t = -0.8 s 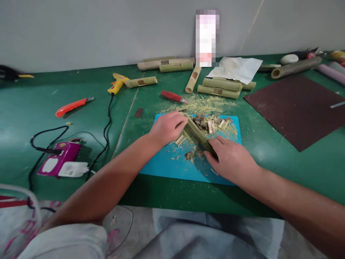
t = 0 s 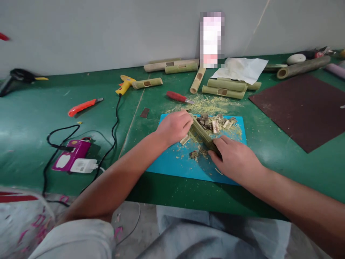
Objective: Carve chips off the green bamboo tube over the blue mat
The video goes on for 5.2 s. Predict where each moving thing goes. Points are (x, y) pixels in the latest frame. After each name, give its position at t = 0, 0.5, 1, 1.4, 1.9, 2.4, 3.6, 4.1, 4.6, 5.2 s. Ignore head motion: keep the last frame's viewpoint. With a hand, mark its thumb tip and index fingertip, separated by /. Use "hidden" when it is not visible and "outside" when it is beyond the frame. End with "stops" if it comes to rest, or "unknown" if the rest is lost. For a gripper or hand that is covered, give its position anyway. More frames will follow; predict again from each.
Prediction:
left hand: (192, 122)/(190, 126) (194, 127)/(191, 131) (191, 123)/(189, 127) (187, 116)/(187, 119) (190, 122)/(190, 124) (194, 126)/(192, 129) (195, 128)/(195, 129) (197, 132)/(197, 134) (197, 132)/(196, 135) (195, 128)/(193, 132)

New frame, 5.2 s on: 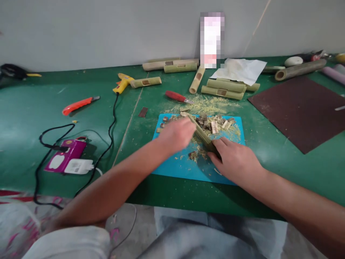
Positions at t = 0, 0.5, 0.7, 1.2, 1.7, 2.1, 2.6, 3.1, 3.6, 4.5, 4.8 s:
small folded sandpaper piece: hidden hidden hidden (192, 138) (190, 125) (183, 124) hidden hidden hidden hidden hidden
left hand: (195, 128)/(193, 132) (195, 127)/(193, 131) (197, 131)/(195, 135) (201, 137)/(205, 137) (197, 127)/(196, 125) (189, 123)/(189, 123) (182, 116)/(185, 117) (187, 118)/(189, 116) (187, 121)/(189, 120) (190, 125)/(192, 124) (192, 125)/(192, 127)

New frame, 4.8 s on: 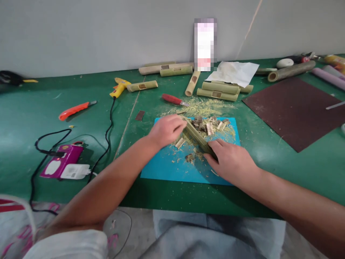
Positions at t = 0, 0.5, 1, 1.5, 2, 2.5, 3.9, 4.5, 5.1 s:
left hand: (189, 128)/(190, 129) (191, 131)/(192, 133) (184, 119)/(185, 121) (190, 126)/(190, 127) (183, 118)/(184, 121) (180, 116)/(181, 117) (191, 129)/(190, 133) (195, 133)/(191, 137) (195, 135)/(192, 137)

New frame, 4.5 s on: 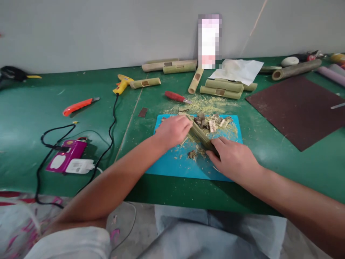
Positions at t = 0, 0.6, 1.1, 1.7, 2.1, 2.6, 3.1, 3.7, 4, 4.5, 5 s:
left hand: (197, 131)/(193, 135) (198, 132)/(194, 135) (196, 132)/(193, 134) (197, 132)/(194, 135) (197, 132)/(193, 136) (197, 133)/(193, 137) (198, 133)/(192, 138) (191, 120)/(191, 125) (189, 118)/(189, 121) (193, 124)/(193, 124) (190, 120)/(188, 119)

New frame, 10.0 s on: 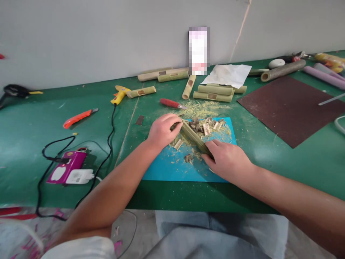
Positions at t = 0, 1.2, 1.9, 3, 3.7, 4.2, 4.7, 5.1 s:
green bamboo tube: (194, 140) (184, 126) stops
small folded sandpaper piece: (175, 126) (202, 141) (202, 141) (206, 144) (203, 142) stops
left hand: (181, 123)/(182, 123) (197, 139)/(199, 141) (198, 141)/(198, 142) (203, 147)/(205, 147) (202, 144)/(199, 144) (205, 146)/(200, 146) (201, 144)/(202, 145) (203, 144)/(200, 140)
right hand: (206, 153)/(210, 153) (206, 145)/(204, 148) (207, 145)/(206, 146) (209, 143)/(211, 151) (203, 142)/(206, 153) (204, 141)/(209, 149) (205, 144)/(205, 147) (205, 140)/(208, 147)

